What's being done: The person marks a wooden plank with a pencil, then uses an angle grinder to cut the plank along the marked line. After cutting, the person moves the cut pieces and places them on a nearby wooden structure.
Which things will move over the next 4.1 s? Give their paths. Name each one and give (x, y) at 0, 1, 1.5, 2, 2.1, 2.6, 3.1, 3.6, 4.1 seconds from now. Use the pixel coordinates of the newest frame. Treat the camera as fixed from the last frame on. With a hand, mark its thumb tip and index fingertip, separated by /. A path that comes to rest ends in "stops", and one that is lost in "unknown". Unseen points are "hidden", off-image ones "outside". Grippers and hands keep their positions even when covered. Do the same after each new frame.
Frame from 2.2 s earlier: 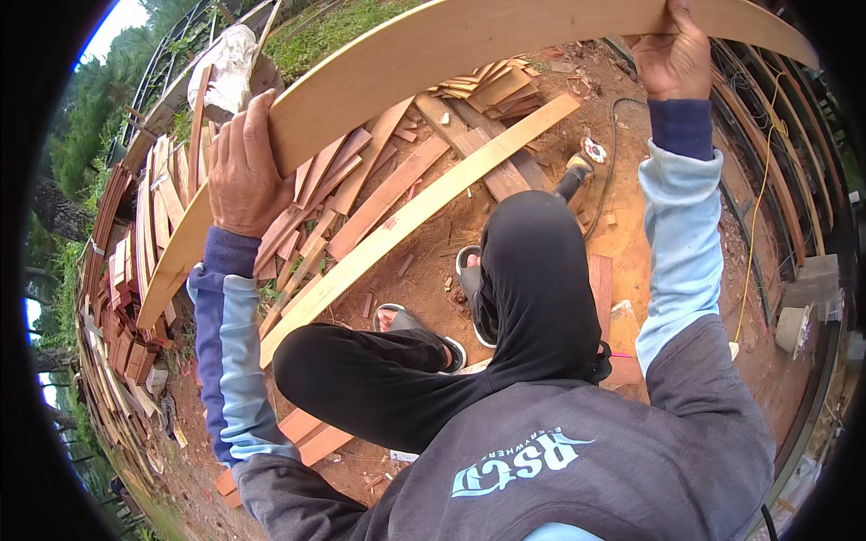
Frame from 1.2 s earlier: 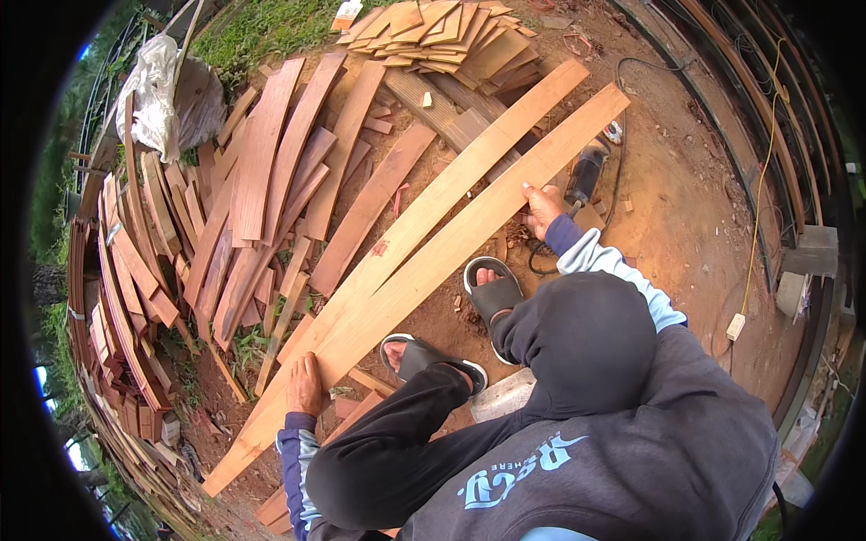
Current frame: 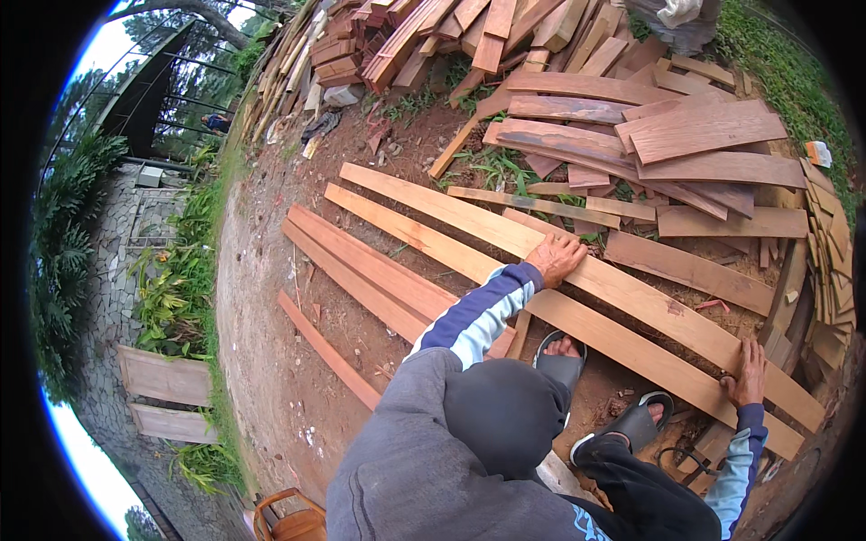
long plain light wooden plank: (575, 321) (645, 358) (668, 342) (675, 322) (676, 324) (685, 330) (699, 345) (692, 338) (728, 371)
long light wooden plank with a dark knot: (616, 287) (706, 274) stops
angle grinder: (745, 462) (745, 462) (745, 462) (745, 462) (745, 462) (738, 464) (740, 468) (740, 485) (747, 473)
left hand: (560, 269)/(579, 249) (576, 338)/(599, 292) (567, 297)/(610, 272) (572, 276)/(616, 250) (577, 277)/(619, 252) (578, 284)/(623, 260) (653, 326)/(691, 290) (662, 340)/(695, 314) (724, 469)/(717, 441)
right hand: (731, 383)/(748, 339) (680, 391)/(701, 360) (697, 380)/(713, 347) (705, 359)/(720, 330) (703, 364)/(720, 335) (745, 459)/(734, 463) (750, 462)/(746, 458) (744, 484)/(740, 476) (745, 474)/(742, 465)

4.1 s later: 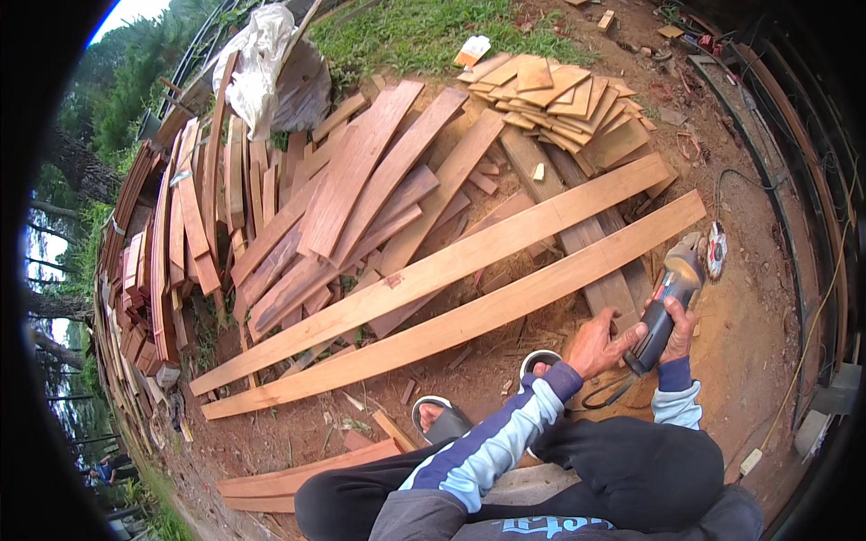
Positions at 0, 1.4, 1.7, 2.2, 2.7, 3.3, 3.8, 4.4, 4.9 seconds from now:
long plain light wooden plank: (453, 327) (453, 327) (453, 327) (453, 327) (503, 303) stops
angle grinder: (670, 298) (688, 305) (687, 310) (676, 301) (672, 295) (664, 290) stops
left hand: (641, 331)/(615, 320) (664, 375)/(663, 344) (661, 379)/(660, 349) (659, 381)/(645, 342) (526, 311)/(525, 274) stops
right hand: (669, 299)/(660, 297) (718, 305)/(687, 300) (718, 306)/(682, 304) (668, 301)/(667, 300) (659, 298)/(669, 287) (655, 306)/(673, 289) stops

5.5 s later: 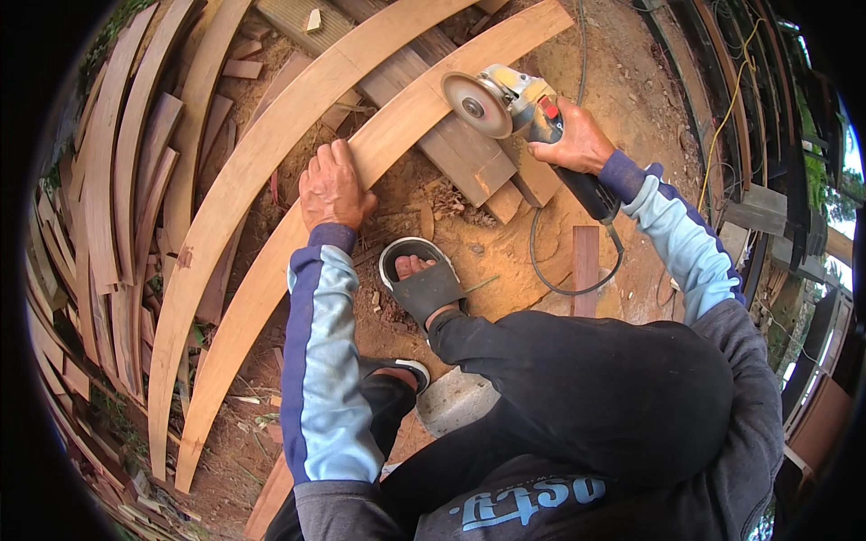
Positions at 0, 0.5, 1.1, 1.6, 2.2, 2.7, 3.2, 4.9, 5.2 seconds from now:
angle grinder: (540, 124) (540, 121) (535, 116) (532, 110) (528, 105) (525, 102) (523, 98) (537, 115) (532, 109)
right hand: (534, 147)/(550, 120) (534, 143)/(550, 115) (528, 137)/(546, 112) (525, 133)/(543, 107) (521, 129)/(541, 104) (518, 126)/(538, 101) (515, 123)/(536, 97) (531, 139)/(550, 116) (525, 133)/(544, 110)

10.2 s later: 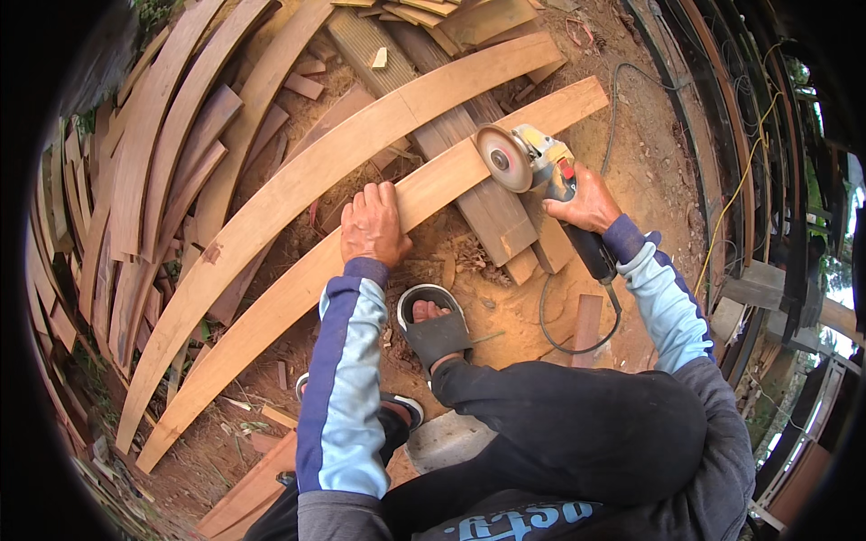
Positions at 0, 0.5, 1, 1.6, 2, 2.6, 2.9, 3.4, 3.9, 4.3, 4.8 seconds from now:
long plain light wooden plank: (355, 241) (354, 241) (355, 240) (354, 239) (354, 240) (353, 242) (303, 281) (274, 311) stops
angle grinder: (556, 183) (557, 187) (555, 179) (551, 174) (550, 173) (550, 162) (580, 158) (631, 184) (642, 189) (637, 188) (632, 184)
short light wooden offcut: hidden hidden hidden hidden (533, 116) (533, 116) (533, 116) (542, 116) (513, 118) (183, 89) (164, 129)
right hand: (549, 203)/(568, 181) (549, 207)/(568, 185) (546, 200)/(566, 179) (544, 194)/(563, 174) (542, 194)/(561, 171) (540, 183)/(557, 164) (566, 168)/(576, 157) (626, 171)/(624, 174) (637, 179)/(628, 185) (635, 177)/(627, 186) (625, 172)/(619, 183)

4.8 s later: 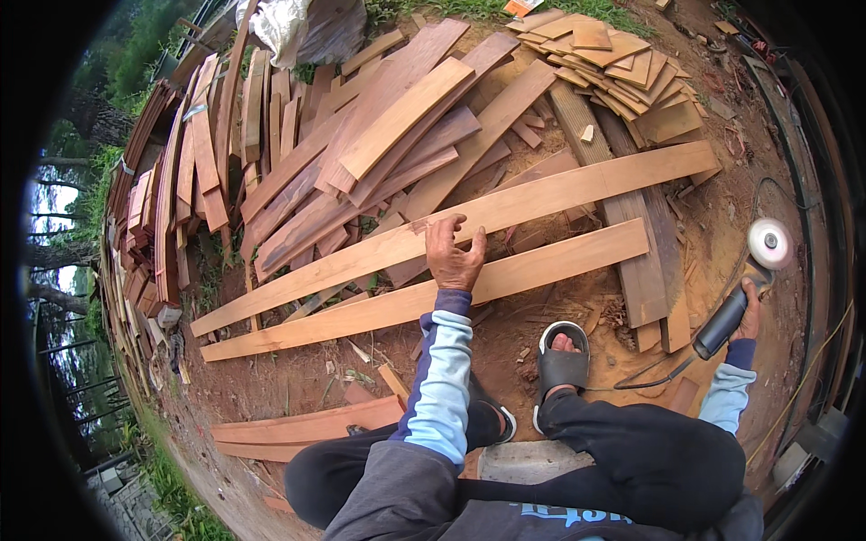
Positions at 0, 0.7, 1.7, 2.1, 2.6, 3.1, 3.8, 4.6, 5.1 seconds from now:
long plain light wooden plank: (426, 299) (433, 295) (418, 306) (368, 323) (410, 317) stops
long light wooden plank with a dark knot: (453, 223) (453, 223) (453, 223) (453, 223) (437, 228) (450, 223) (480, 254) (485, 262) (452, 264)
angle grinder: (748, 289) (747, 290) (741, 286) (742, 285) (742, 285) (738, 297) (745, 301) (735, 284) (734, 274)
left hand: (480, 231)/(463, 218) (535, 298)/(507, 251) (485, 305)/(474, 274) (473, 317)/(453, 278) (444, 250)/(435, 204) (450, 255)/(435, 211) (466, 284)/(464, 236) (527, 283)/(508, 227) (549, 272)/(532, 230)
right hand: (746, 277)/(739, 287) (744, 277)/(739, 285) (743, 273)/(736, 280) (741, 272)/(732, 283) (740, 273)/(734, 282) (739, 284)/(730, 297) (743, 292)/(738, 297) (734, 276)/(732, 281) (731, 266)/(728, 272)

